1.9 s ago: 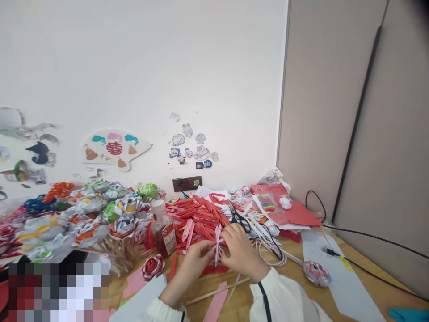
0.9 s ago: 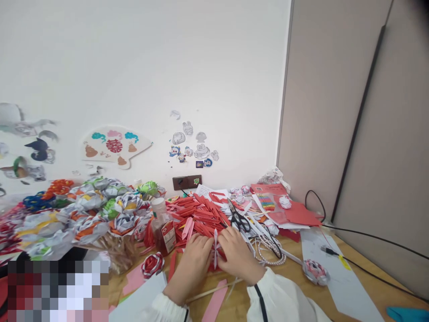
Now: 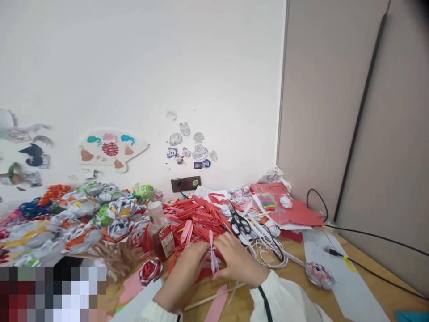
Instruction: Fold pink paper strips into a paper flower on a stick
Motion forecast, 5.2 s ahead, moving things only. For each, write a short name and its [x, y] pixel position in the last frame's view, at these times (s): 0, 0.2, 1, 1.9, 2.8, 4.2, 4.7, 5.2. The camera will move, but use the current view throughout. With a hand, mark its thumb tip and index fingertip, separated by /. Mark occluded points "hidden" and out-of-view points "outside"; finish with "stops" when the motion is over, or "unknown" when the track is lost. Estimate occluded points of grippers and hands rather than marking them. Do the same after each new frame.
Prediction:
left hand: [210, 251]/[213, 254] [213, 255]/[218, 257] [213, 259]/[218, 261] [208, 259]/[214, 260] [209, 255]/[207, 264] [209, 246]/[210, 230] [211, 255]/[216, 239] [208, 255]/[214, 255]
right hand: [214, 282]/[212, 249] [219, 281]/[217, 256] [217, 257]/[219, 258] [217, 255]/[215, 256] [213, 255]/[218, 263] [218, 246]/[219, 247] [213, 257]/[216, 257] [215, 253]/[217, 258]

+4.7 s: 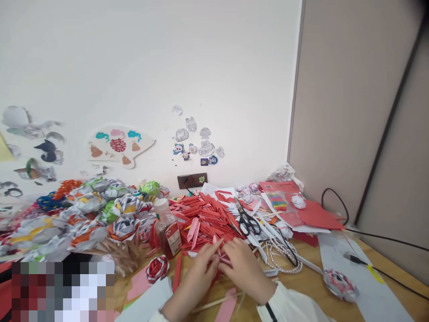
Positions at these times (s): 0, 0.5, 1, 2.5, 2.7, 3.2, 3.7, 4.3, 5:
pink folded paper flower: [219, 250] [218, 258] [221, 262] [217, 268] [216, 270] [217, 259] [217, 265] [217, 265] [217, 261]
left hand: [218, 258]/[223, 241] [215, 258]/[221, 258] [215, 267]/[228, 256] [218, 268]/[222, 265] [216, 268]/[220, 270] [216, 258]/[216, 254] [223, 263]/[221, 265] [222, 260]/[221, 265] [222, 264]/[221, 252]
right hand: [220, 260]/[223, 260] [222, 256]/[224, 260] [224, 256]/[222, 258] [222, 263]/[225, 265] [221, 265]/[226, 272] [220, 262]/[220, 251] [223, 258]/[219, 249] [226, 254]/[224, 238] [221, 258]/[218, 255]

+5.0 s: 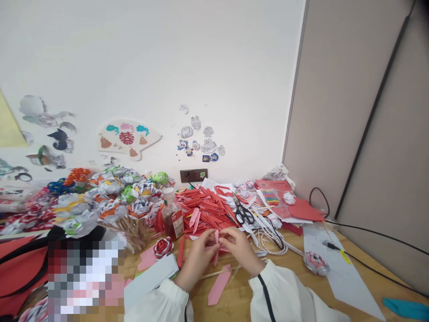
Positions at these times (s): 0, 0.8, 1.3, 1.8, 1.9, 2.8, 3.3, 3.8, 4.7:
pink folded paper flower: [217, 241] [219, 237] [219, 237] [217, 251] [217, 253] [219, 245] [219, 246] [217, 266] [218, 263]
left hand: [221, 243]/[220, 234] [215, 242]/[220, 237] [215, 241]/[220, 237] [216, 241]/[219, 243] [216, 241]/[219, 244] [219, 243]/[219, 244] [219, 243]/[218, 245] [217, 254]/[213, 252] [213, 256]/[213, 256]
right hand: [220, 239]/[217, 237] [222, 237]/[220, 236] [222, 238]/[221, 236] [220, 239]/[220, 243] [219, 242]/[220, 243] [217, 244]/[221, 241] [218, 243]/[222, 241] [214, 252]/[221, 251] [221, 255]/[221, 250]

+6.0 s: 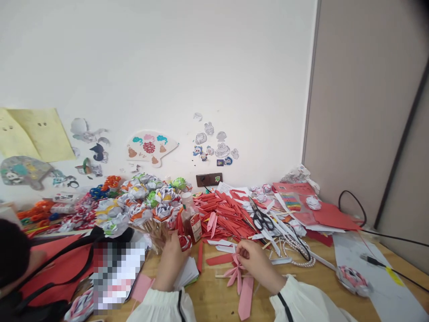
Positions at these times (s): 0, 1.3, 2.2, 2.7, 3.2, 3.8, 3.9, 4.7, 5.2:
pink folded paper flower: [237, 269] [236, 269] [236, 264] [237, 268] [235, 263] [234, 259] [234, 258] [231, 259] [232, 263]
red and white woven flower ball: [184, 242] hidden [196, 248] stops
left hand: [186, 246]/[183, 229] [198, 245]/[189, 224] [236, 257]/[235, 259] [235, 261]/[234, 262] [234, 255]/[235, 257] [236, 254]/[236, 257] [236, 255]/[236, 256] [235, 248]/[236, 251] [234, 251]/[233, 254]
right hand: [243, 258]/[238, 258] [242, 257]/[237, 256] [239, 256]/[237, 253] [243, 259]/[239, 260] [241, 255]/[234, 253] [238, 253]/[235, 253] [238, 254]/[235, 253] [236, 252]/[234, 250] [235, 254]/[233, 256]

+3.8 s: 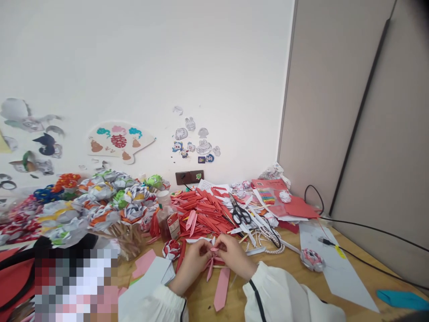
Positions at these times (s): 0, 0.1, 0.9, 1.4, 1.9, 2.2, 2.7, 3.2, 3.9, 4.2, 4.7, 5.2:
right hand: [217, 249]/[214, 249] [216, 250]/[213, 249] [214, 249]/[212, 247] [213, 251]/[212, 253] [214, 254]/[210, 258] [216, 252]/[210, 258] [217, 252]/[209, 248] [216, 250]/[213, 251] [215, 254]/[216, 257] [211, 256]/[214, 261] stops

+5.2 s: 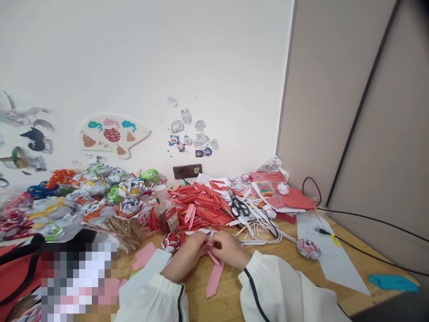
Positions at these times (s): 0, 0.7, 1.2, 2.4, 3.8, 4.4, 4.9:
pink folded paper flower: [209, 250] [210, 248] [210, 241] [208, 241] [212, 238] [214, 246] [215, 258]
left hand: [211, 244]/[210, 249] [209, 246]/[210, 250] [204, 244]/[211, 244] [205, 235]/[209, 224] [209, 236]/[210, 235] [213, 239]/[211, 243] [219, 249]/[211, 248]
right hand: [212, 248]/[214, 252] [210, 248]/[211, 250] [214, 242]/[213, 246] [218, 236]/[210, 235] [216, 234]/[211, 232] [215, 242]/[215, 237] [214, 247]/[218, 246]

